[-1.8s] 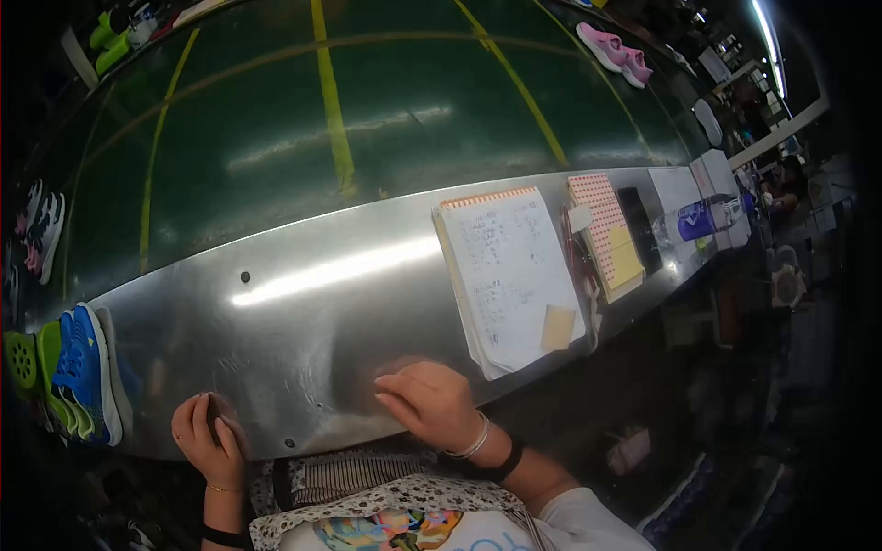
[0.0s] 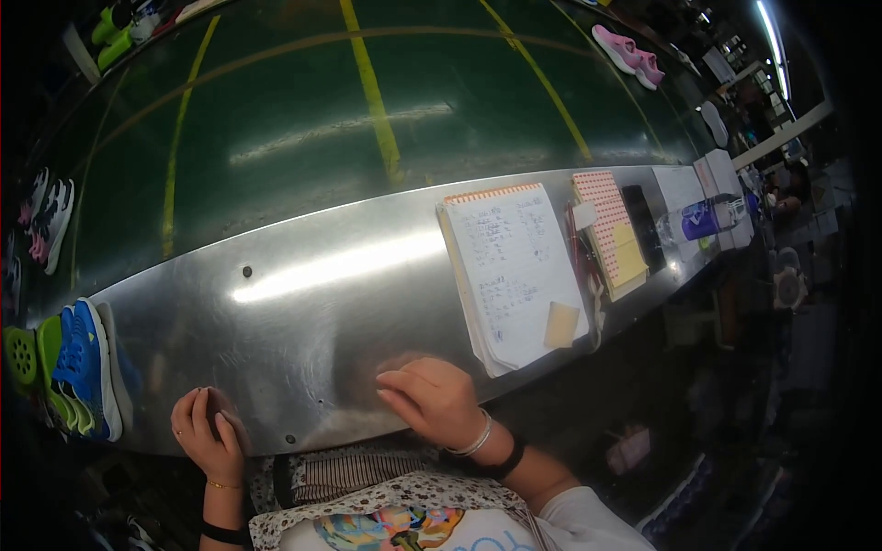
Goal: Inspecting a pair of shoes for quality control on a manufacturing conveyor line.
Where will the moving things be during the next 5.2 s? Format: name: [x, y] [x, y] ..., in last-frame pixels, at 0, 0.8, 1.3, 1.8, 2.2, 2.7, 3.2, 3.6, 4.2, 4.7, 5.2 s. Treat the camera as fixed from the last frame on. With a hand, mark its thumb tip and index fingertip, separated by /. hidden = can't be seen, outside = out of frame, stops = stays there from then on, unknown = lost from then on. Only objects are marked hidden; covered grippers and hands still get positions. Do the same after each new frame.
navy, white and pink sneaker: [46, 223] [46, 223] [46, 223] [46, 223] [46, 223] [46, 223] [46, 223] [38, 219] [66, 191] [136, 181] [233, 311]
navy, white and pink sneaker: [59, 227] [59, 227] [59, 227] [59, 227] [59, 227] [59, 227] [59, 227] [61, 216] [85, 196] [175, 190] [318, 298]
left hand: [217, 418]/[201, 393] [216, 420]/[198, 393] [208, 419]/[189, 395] [217, 417]/[202, 392] [220, 412]/[205, 390] [232, 409]/[220, 390] [197, 412]/[181, 380] [62, 263]/[56, 244] [72, 252]/[61, 217] [128, 237]/[129, 215] [233, 367]/[200, 319]

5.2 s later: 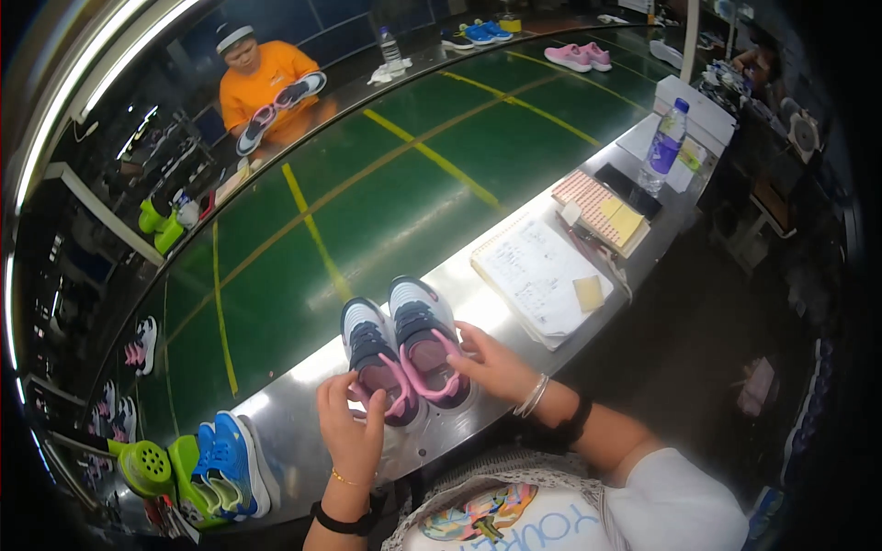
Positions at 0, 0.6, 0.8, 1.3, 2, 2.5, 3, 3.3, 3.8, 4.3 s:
navy, white and pink sneaker: [375, 358] [370, 368] [372, 373] [374, 384] [368, 391] [377, 396] [358, 391] [367, 378] stops
navy, white and pink sneaker: [427, 340] [427, 343] [429, 346] [441, 347] [450, 353] [444, 362] [449, 340] [433, 345] [423, 346] [398, 360]
left hand: [383, 400]/[352, 373] [388, 423]/[360, 390] [393, 432]/[361, 397] [389, 441]/[363, 408] [368, 438]/[372, 406] [362, 417]/[335, 390] [326, 397]/[340, 372] [345, 387]/[361, 367] [341, 384]/[355, 363] [353, 389]/[342, 373]
right hand: [450, 361]/[457, 326] [457, 386]/[451, 332] [462, 392]/[455, 336] [474, 389]/[464, 341] [489, 377]/[467, 355] [478, 350]/[473, 314] [471, 318]/[449, 317] [455, 326]/[429, 332] [448, 329]/[425, 335] [430, 382]/[420, 354]

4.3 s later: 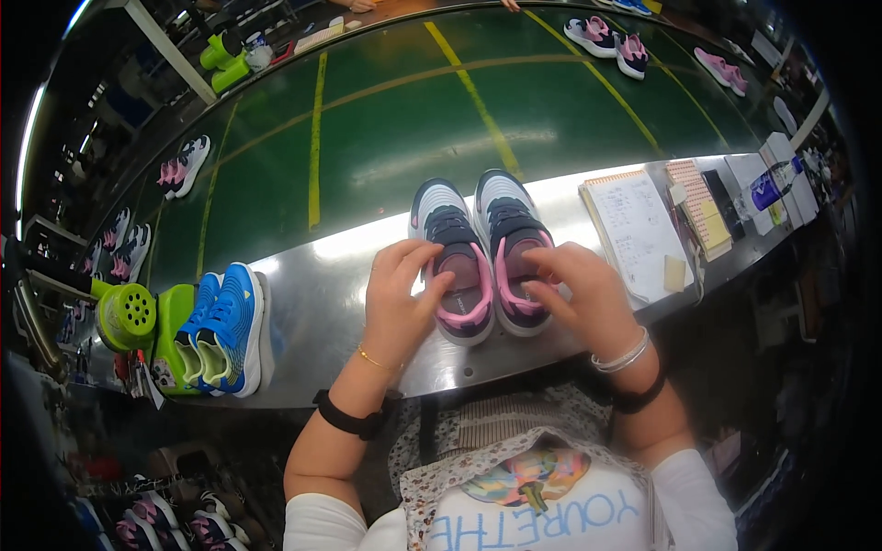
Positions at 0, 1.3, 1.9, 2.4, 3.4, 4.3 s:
navy, white and pink sneaker: [452, 259] hidden [497, 163] [581, 60] stops
navy, white and pink sneaker: [514, 251] hidden [546, 124] [625, 63] stops
left hand: [431, 269]/[428, 245] [409, 355]/[405, 338] [408, 361]/[407, 347] [407, 359]/[406, 345] [408, 369]/[403, 354] [315, 188]/[310, 171]

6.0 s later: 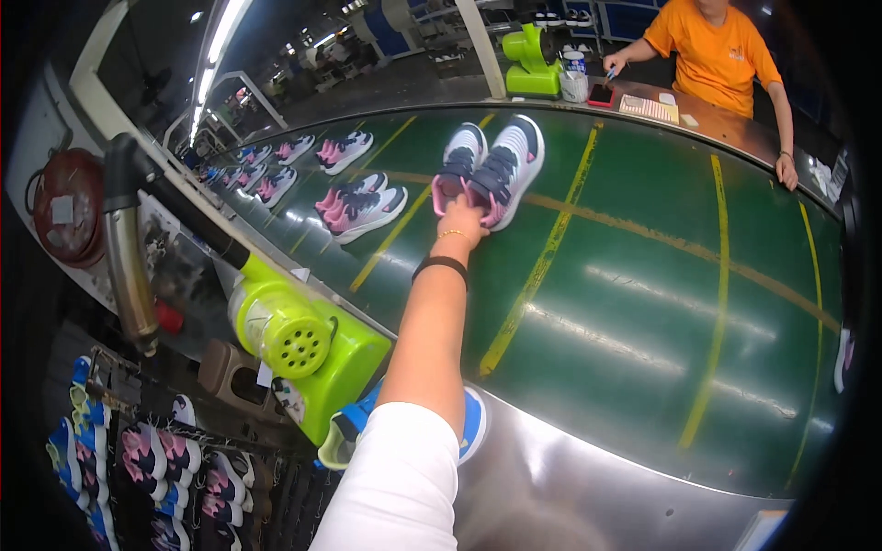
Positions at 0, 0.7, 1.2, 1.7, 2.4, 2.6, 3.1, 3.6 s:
navy, white and pink sneaker: [460, 168] outside outside outside outside outside outside outside
navy, white and pink sneaker: [507, 171] outside outside outside outside outside outside hidden
left hand: [487, 235]/[482, 214] outside [590, 537]/[609, 508] [593, 541]/[617, 522] outside/[611, 519] outside/[611, 529] outside outside

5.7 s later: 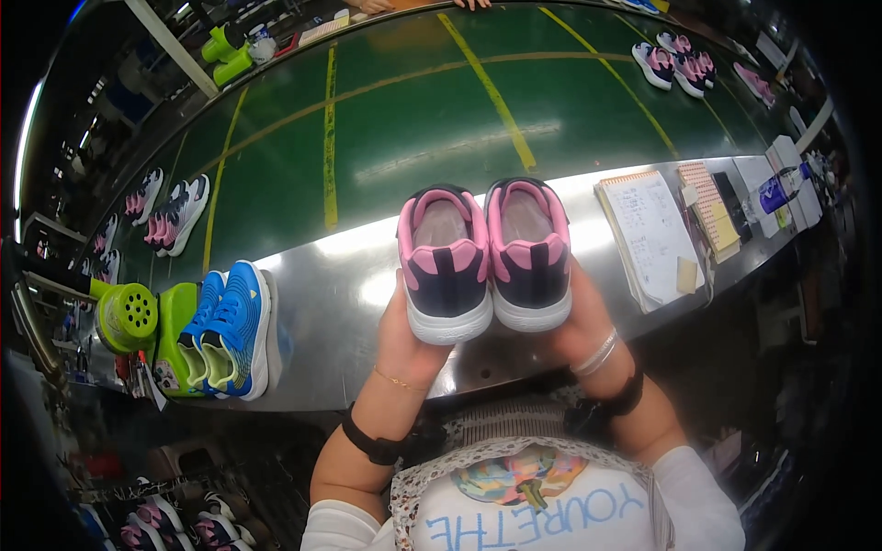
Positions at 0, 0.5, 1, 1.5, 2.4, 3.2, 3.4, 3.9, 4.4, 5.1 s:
navy, white and pink sneaker: [445, 264] [444, 268] [443, 270] [438, 264] [440, 272] [556, 221] [482, 238] [570, 89] [630, 16] [630, 16]
navy, white and pink sneaker: [529, 255] [521, 258] [521, 261] [515, 255] [502, 252] [591, 134] [541, 199] [606, 62] [657, 23] [657, 23]
left hand: [407, 268]/[440, 250] [404, 272]/[442, 252] [407, 273]/[441, 255] [405, 269]/[419, 250] [410, 316]/[410, 288] [420, 348]/[420, 337] [420, 359]/[419, 348] [419, 360]/[420, 350] [414, 369]/[415, 359] [418, 373]/[420, 365]
right hand: [556, 242]/[519, 237] [551, 244]/[515, 241] [555, 245]/[518, 241] [553, 244]/[528, 241] [474, 347]/[482, 308] [649, 222]/[581, 189] [520, 324]/[515, 278] [593, 149]/[594, 121] [587, 276]/[585, 250] [566, 332]/[581, 321]

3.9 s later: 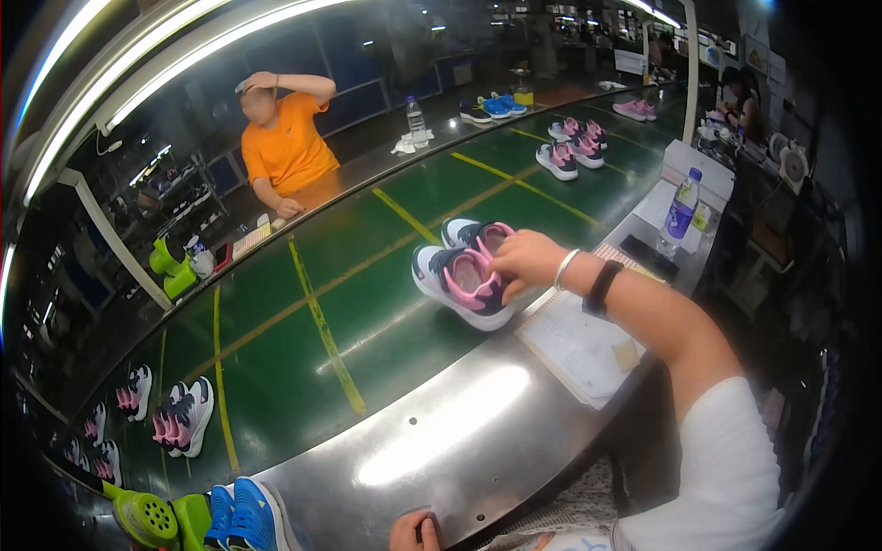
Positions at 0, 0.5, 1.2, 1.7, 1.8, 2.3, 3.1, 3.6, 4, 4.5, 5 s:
navy, white and pink sneaker: [460, 285] [488, 192] stops
navy, white and pink sneaker: [482, 245] [514, 181] stops
left hand: [427, 522]/[425, 514] [426, 530]/[424, 522] [431, 532]/[430, 525] [431, 532]/[433, 529] [432, 532]/[434, 530] [429, 534]/[430, 532] [431, 537]/[429, 534] [426, 537]/[426, 533] [422, 537]/[421, 533] [417, 541]/[414, 536] [404, 542]/[403, 537]
right hand: [508, 298]/[500, 272] [540, 408]/[530, 389] [545, 453]/[554, 439] [549, 451]/[556, 442] [551, 452]/[557, 443] [550, 454]/[553, 448] [552, 456]/[555, 451] [551, 457]/[553, 451] [549, 457]/[550, 451] [546, 460]/[545, 454] [539, 463]/[537, 458]

